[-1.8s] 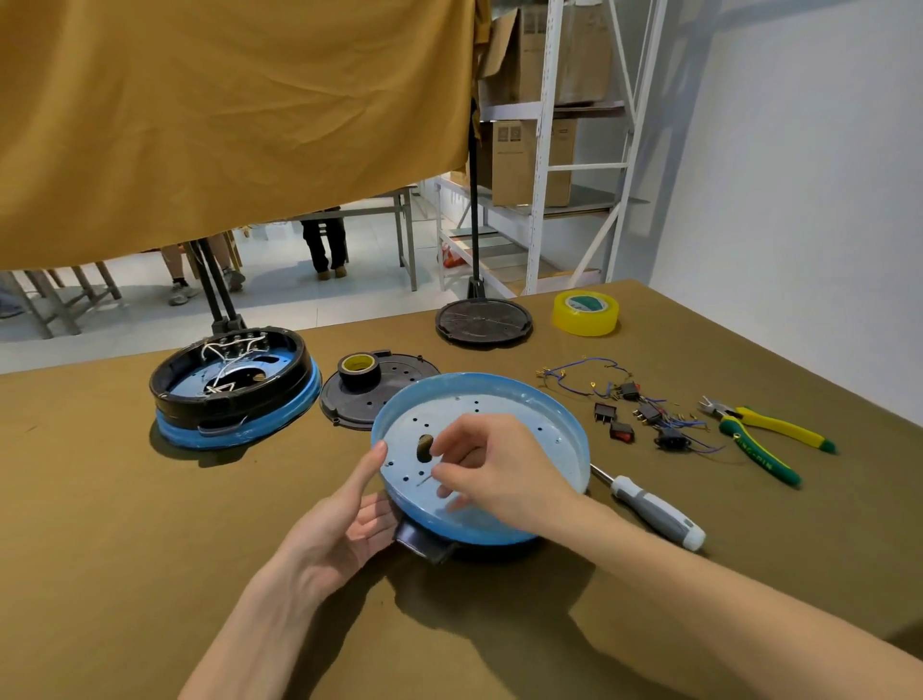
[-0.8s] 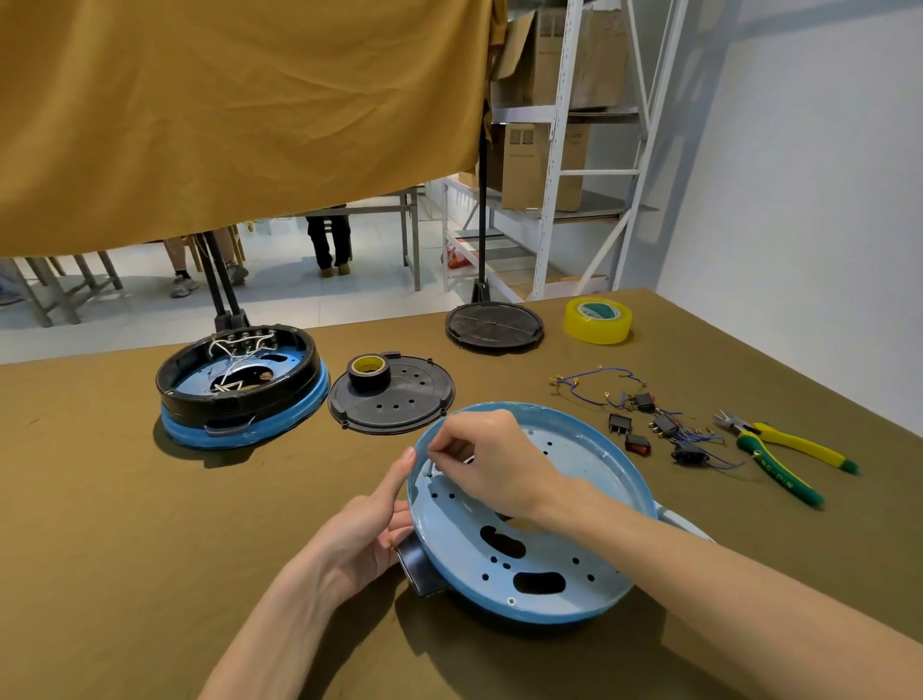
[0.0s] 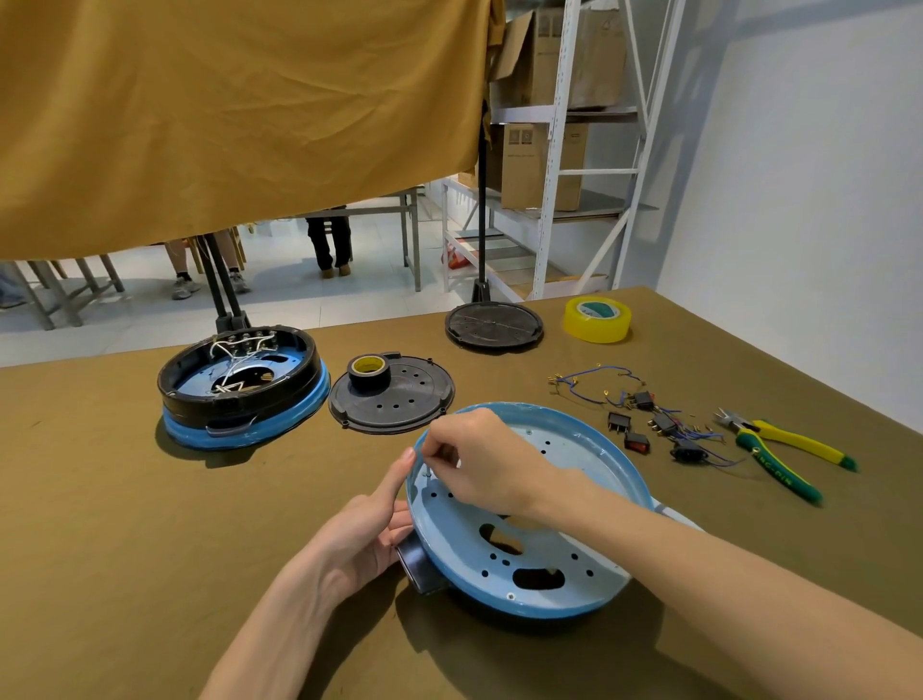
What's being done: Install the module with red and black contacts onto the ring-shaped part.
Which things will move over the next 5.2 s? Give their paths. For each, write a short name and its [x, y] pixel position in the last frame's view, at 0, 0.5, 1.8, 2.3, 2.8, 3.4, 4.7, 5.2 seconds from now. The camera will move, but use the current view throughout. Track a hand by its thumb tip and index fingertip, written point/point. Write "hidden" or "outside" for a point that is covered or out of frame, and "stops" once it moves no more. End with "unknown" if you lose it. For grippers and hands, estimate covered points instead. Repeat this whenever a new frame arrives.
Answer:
blue perforated round pan with black ring base: [528, 509] [531, 509] [559, 504] [555, 505] stops
small silver screw: [429, 467] [429, 469] [448, 457] [445, 468] [448, 473] hidden [447, 468] hidden
left hand: [420, 450]/[445, 508] [419, 450]/[447, 506] [442, 449]/[462, 480] [444, 453]/[463, 491] [442, 456]/[464, 507] [439, 455]/[459, 510] [438, 453]/[456, 513] [442, 453]/[457, 505]
right hand: [435, 452]/[434, 459] [438, 447]/[434, 449] [458, 440]/[452, 437] [455, 454]/[452, 455] [457, 464]/[446, 464] [441, 456]/[438, 452] [445, 468]/[444, 459] [448, 460]/[446, 462]

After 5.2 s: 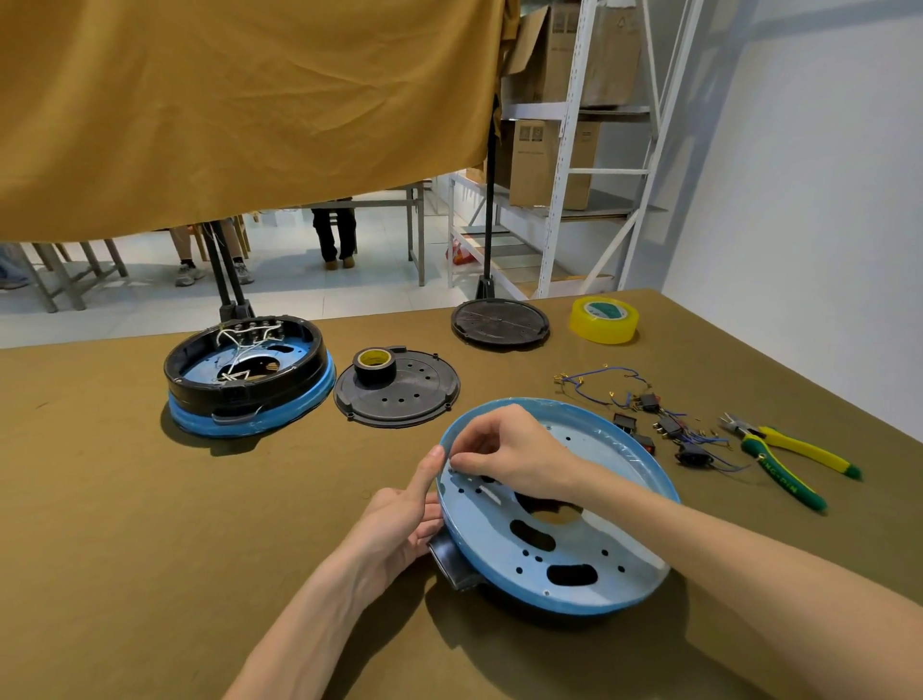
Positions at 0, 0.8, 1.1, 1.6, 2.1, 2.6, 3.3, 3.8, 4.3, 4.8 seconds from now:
small silver screw: hidden hidden hidden [468, 443] [454, 465] hidden hidden hidden hidden [455, 468]
right hand: [454, 456]/[453, 458] [453, 461]/[449, 463] [451, 458]/[445, 463] [463, 421]/[463, 430] [453, 447]/[451, 454] [450, 457]/[449, 458] [460, 441]/[456, 448] [450, 452]/[451, 453] [456, 454]/[453, 461] [456, 448]/[448, 450]

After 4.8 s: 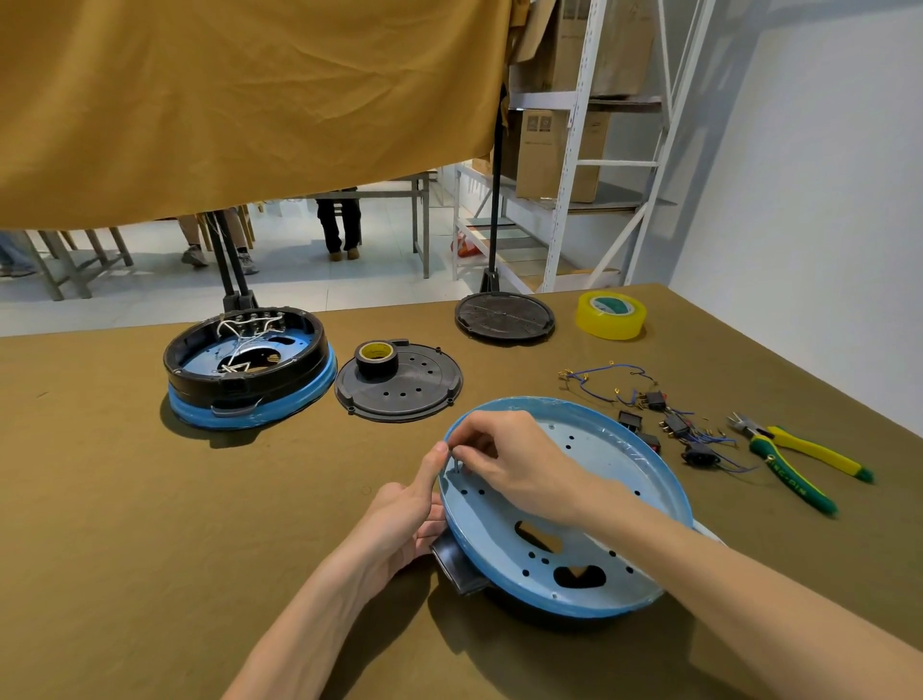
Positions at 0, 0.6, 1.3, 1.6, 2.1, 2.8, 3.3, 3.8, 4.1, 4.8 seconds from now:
right hand: [457, 444]/[449, 447] [460, 462]/[449, 462] [454, 468]/[440, 469] [460, 472]/[447, 468] [454, 459]/[456, 464] [452, 462]/[454, 461] [441, 465]/[456, 464] [449, 455]/[455, 461] [459, 465]/[461, 467] [441, 461]/[458, 467]

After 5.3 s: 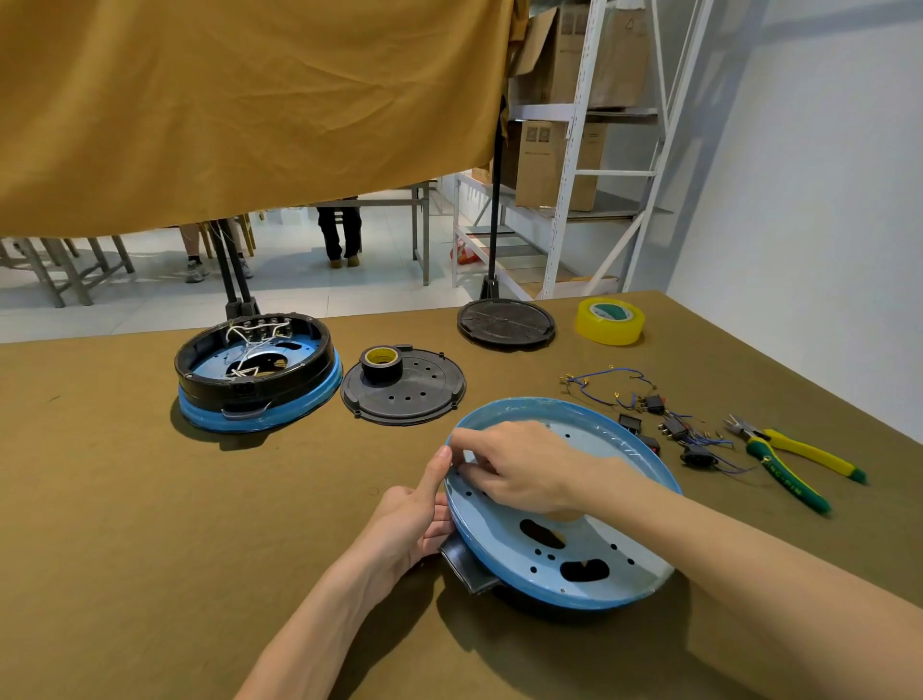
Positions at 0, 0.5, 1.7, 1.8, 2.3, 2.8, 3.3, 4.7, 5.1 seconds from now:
blue perforated round pan with black ring base: [562, 504] [565, 501] [546, 479] [543, 476] [526, 464] [530, 466] [531, 468] [535, 468] [561, 488]
gray and white screwdriver: hidden hidden [702, 542] [698, 545] [698, 471] [561, 415] [510, 380] [457, 369] [484, 383]
small silver screw: hidden hidden [451, 463] [448, 463] [437, 460] [439, 457] [440, 463] [445, 466] [465, 484]
left hand: [456, 452]/[465, 503] [461, 461]/[466, 507] [447, 452]/[453, 492] [447, 452]/[447, 489] [436, 450]/[432, 484] [440, 458]/[448, 498] [439, 456]/[444, 493] [441, 458]/[452, 492] [464, 473]/[470, 517]
right hand: [457, 465]/[460, 464] [453, 457]/[465, 468] [659, 434]/[666, 449] [663, 454]/[663, 474] [679, 462]/[689, 459] [550, 369]/[575, 347] [492, 337]/[514, 309] [421, 334]/[437, 312] [450, 331]/[463, 318]

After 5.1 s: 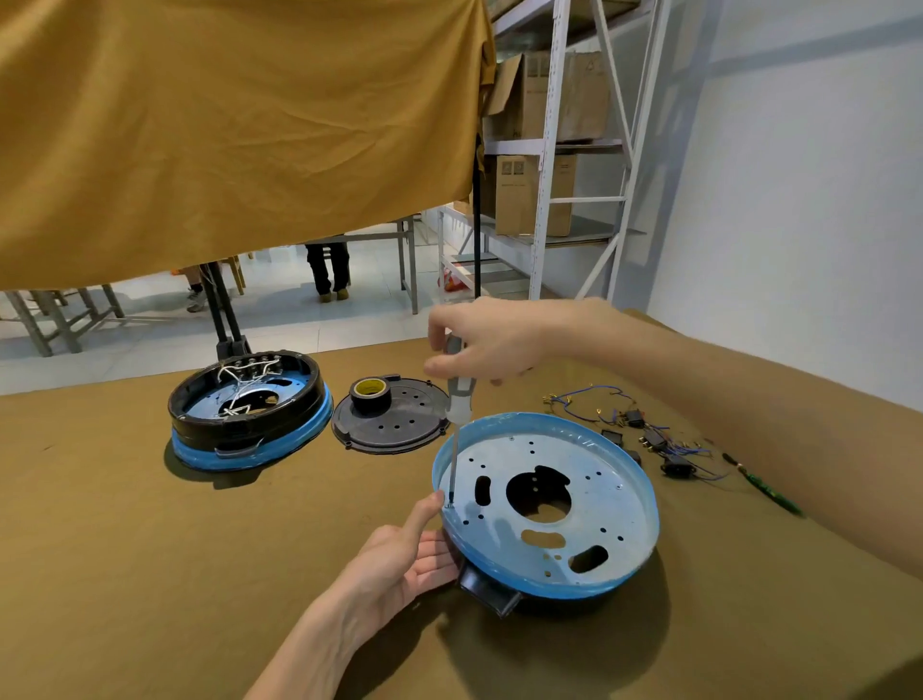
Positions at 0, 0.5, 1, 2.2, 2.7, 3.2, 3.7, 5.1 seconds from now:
right hand: [428, 360]/[441, 348] [431, 364]/[456, 354] [429, 365]/[456, 356] [442, 368]/[463, 361] [435, 367]/[457, 368] [446, 380]/[451, 362] [437, 382]/[448, 366] [416, 373]/[439, 366]

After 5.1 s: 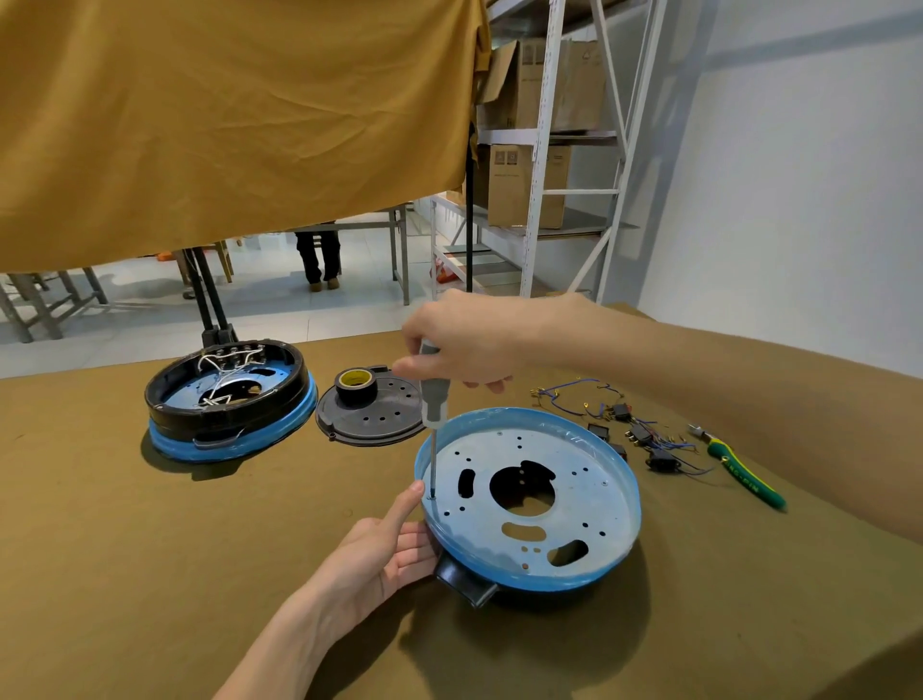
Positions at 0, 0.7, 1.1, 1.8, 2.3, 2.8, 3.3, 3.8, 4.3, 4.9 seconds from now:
gray and white screwdriver: [434, 404] [440, 409] [441, 408] [451, 407] [445, 408] [443, 408] [450, 411] stops
right hand: [398, 365]/[422, 358] [431, 389]/[432, 365] [408, 370]/[438, 366] [423, 385]/[450, 366] [413, 378]/[452, 367] [433, 390]/[443, 367] [421, 381]/[465, 373] [446, 398]/[448, 372] [430, 394]/[456, 378] [442, 404]/[457, 382]

